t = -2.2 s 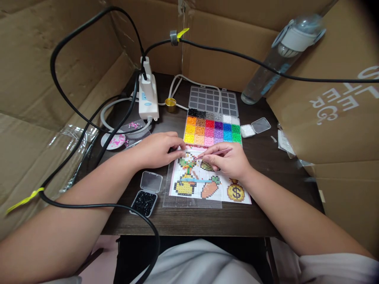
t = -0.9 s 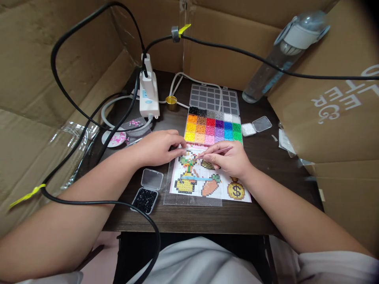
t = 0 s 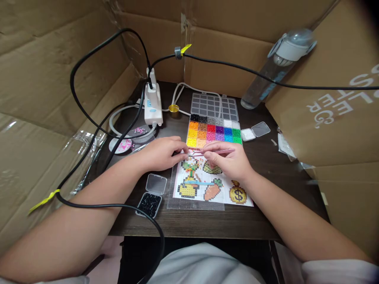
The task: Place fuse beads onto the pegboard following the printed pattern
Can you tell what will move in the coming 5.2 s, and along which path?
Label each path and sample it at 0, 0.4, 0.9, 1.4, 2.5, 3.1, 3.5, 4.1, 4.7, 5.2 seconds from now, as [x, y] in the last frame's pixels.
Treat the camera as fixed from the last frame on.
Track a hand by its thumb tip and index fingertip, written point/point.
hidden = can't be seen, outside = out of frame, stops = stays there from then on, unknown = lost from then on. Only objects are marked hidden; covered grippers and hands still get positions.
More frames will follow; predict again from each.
pink tweezers: [214, 151] [209, 157] [208, 158] [210, 156] [239, 137] [255, 132] [254, 134] [256, 134] [251, 136] [231, 143]
right hand: [201, 154]/[202, 154] [195, 161]/[196, 161] [195, 162]/[195, 162] [197, 161]/[197, 161] [231, 133]/[229, 138] [250, 124]/[244, 132] [246, 127]/[248, 136] [267, 115]/[247, 132] [241, 132]/[241, 134] [225, 144]/[226, 142]

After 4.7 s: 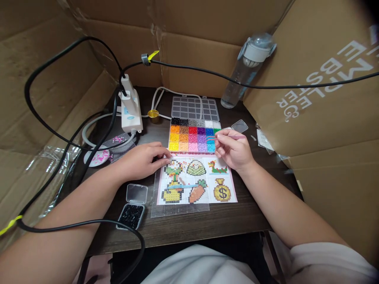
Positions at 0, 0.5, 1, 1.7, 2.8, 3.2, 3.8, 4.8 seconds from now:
pink tweezers: [226, 137] [209, 145] [194, 157] [193, 161] [193, 161] [192, 160] [191, 161] [214, 145]
right hand: [216, 135]/[217, 136] [202, 147]/[204, 145] [182, 161]/[181, 161] [182, 167]/[179, 166] [181, 166]/[180, 166] [180, 166]/[180, 165] [180, 166]/[180, 165] [204, 146]/[202, 146]

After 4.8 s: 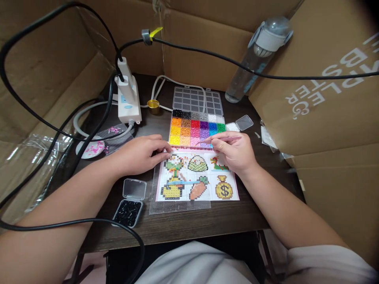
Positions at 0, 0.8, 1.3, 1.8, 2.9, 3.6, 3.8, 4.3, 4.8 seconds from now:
pink tweezers: [219, 140] [217, 140] [217, 141] [216, 140] [216, 141] [215, 143] [216, 143] [212, 144] [212, 144]
left hand: [170, 155]/[171, 154] [170, 155]/[171, 154] [171, 155]/[171, 154] [171, 154]/[171, 154] [170, 154]/[171, 155] [170, 154]/[171, 155] [169, 154]/[171, 155] [169, 155]/[170, 155] [170, 164]/[171, 155]
right hand: [208, 140]/[206, 140] [208, 141]/[208, 140] [208, 141]/[208, 140] [208, 141]/[208, 140] [207, 143]/[206, 141] [205, 143]/[205, 143] [204, 145]/[204, 144] stops

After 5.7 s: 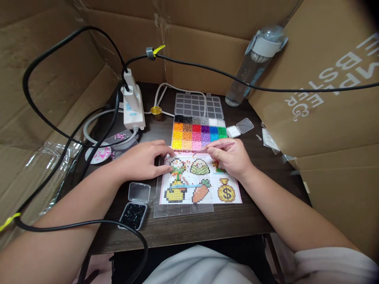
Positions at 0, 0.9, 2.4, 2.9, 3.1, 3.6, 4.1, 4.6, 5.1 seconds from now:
pink tweezers: [214, 148] [214, 148] [212, 150] [200, 160] [199, 160] [199, 160] [204, 158] stops
right hand: [205, 150]/[204, 149] [204, 150]/[204, 149] [202, 152]/[202, 151] [186, 167]/[185, 166] [186, 167]/[185, 166] [186, 168]/[185, 167] [192, 163]/[192, 163] stops

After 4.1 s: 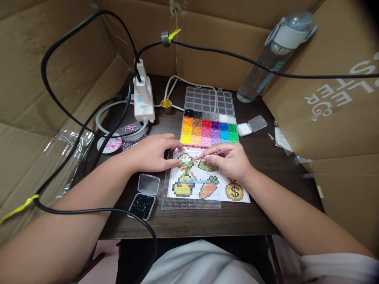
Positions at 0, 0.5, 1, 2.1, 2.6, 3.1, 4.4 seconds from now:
right hand: [202, 158]/[201, 157] [202, 159]/[201, 159] [201, 159]/[201, 159] [202, 159]/[202, 159] [202, 159]/[202, 159] [202, 156]/[202, 155] [193, 162]/[192, 162]

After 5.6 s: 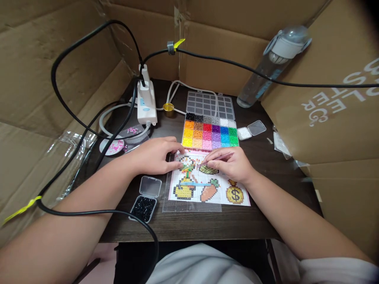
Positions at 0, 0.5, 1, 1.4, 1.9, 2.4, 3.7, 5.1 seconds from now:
pink tweezers: [217, 159] [218, 156] [207, 157] [207, 158] [222, 154] [218, 154] [232, 142] [231, 141]
right hand: [204, 164]/[204, 163] [206, 160]/[205, 160] [194, 163]/[193, 163] [194, 165]/[193, 164] [210, 157]/[210, 156] [207, 159]/[207, 158] [223, 142]/[222, 143] [222, 141]/[219, 142]

